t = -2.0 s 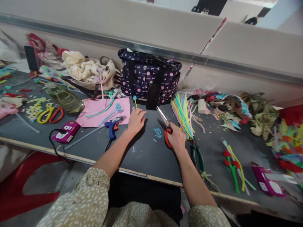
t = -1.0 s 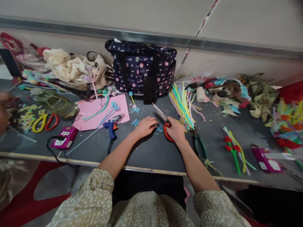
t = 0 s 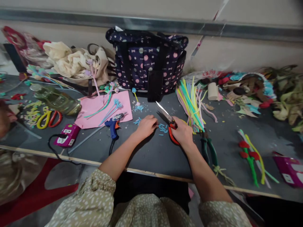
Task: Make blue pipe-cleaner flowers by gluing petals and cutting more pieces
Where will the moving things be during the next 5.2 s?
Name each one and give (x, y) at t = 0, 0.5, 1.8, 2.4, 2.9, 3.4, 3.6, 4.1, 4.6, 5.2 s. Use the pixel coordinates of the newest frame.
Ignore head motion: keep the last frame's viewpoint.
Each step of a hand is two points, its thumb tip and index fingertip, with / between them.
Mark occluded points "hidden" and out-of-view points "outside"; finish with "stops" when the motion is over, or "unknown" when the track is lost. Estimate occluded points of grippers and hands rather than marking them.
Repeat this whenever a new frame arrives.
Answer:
short blue pipe-cleaner piece: hidden (157, 120) (149, 110) stops
left hand: (158, 126)/(157, 125) (157, 121)/(158, 120) (151, 111)/(149, 112) stops
right hand: (173, 125)/(171, 119) (174, 126)/(171, 118) (171, 128)/(167, 119) (170, 128)/(167, 120) (170, 128)/(166, 120) (169, 128)/(166, 121) (169, 129)/(166, 121) (169, 129)/(166, 123) (169, 129)/(165, 124) (169, 130)/(166, 126)

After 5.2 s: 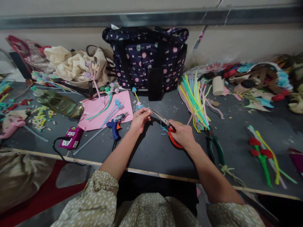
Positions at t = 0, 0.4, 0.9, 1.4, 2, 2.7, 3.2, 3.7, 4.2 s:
right hand: (172, 129)/(168, 126) (172, 127)/(170, 119) (174, 126)/(171, 118) (173, 127)/(169, 119) (173, 126)/(170, 119) (172, 127)/(169, 119) (172, 127)/(168, 120) (171, 128)/(168, 121) (171, 129)/(168, 123)

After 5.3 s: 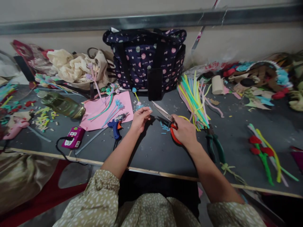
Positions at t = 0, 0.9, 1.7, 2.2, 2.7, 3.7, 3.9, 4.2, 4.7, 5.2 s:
red-handled scissors: (171, 122) (169, 123) (168, 124) (167, 124) (168, 124) (172, 126) (179, 131) (182, 139) (180, 143) (184, 141)
short blue pipe-cleaner piece: (151, 110) (150, 110) (150, 111) (150, 111) (150, 111) (146, 119) (139, 119) hidden hidden hidden
left hand: (152, 111)/(149, 110) (153, 112)/(149, 111) (152, 112)/(149, 111) (152, 112)/(148, 111) (152, 112)/(150, 111) (147, 122)/(146, 119) (142, 123)/(141, 120) (136, 130)/(135, 126) unknown
right hand: (173, 126)/(171, 118) (171, 128)/(169, 121) (171, 129)/(168, 124) (169, 128)/(169, 123) (170, 128)/(169, 124) (175, 128)/(175, 122) (182, 135)/(182, 129) (183, 143)/(184, 135) (182, 146)/(183, 137) (183, 146)/(184, 137)

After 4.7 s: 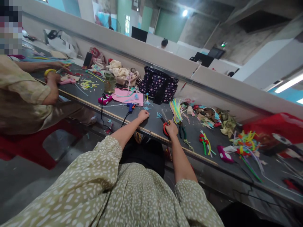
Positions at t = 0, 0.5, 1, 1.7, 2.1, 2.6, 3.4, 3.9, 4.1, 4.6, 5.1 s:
pile of blue pipe-cleaner pieces: (159, 115) (159, 115) (161, 118) (159, 122) hidden hidden hidden hidden hidden (155, 122) (155, 122)

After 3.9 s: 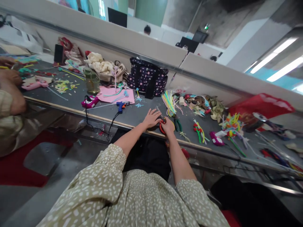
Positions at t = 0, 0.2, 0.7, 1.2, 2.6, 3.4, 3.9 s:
red-handled scissors: (162, 120) (162, 120) (163, 120) (163, 119) (163, 120) (157, 120) (155, 122)
left hand: (161, 119)/(162, 114) (156, 109)/(156, 105) (144, 114)/(146, 113) (152, 124)/(155, 124) (153, 115)/(150, 114) (149, 111)/(147, 112) (149, 112)/(146, 113)
right hand: (162, 121)/(163, 118) (162, 121)/(163, 118) (162, 121)/(163, 118) (163, 121)/(164, 118) (163, 122)/(164, 118) (156, 123)/(157, 118) (155, 125)/(156, 120)

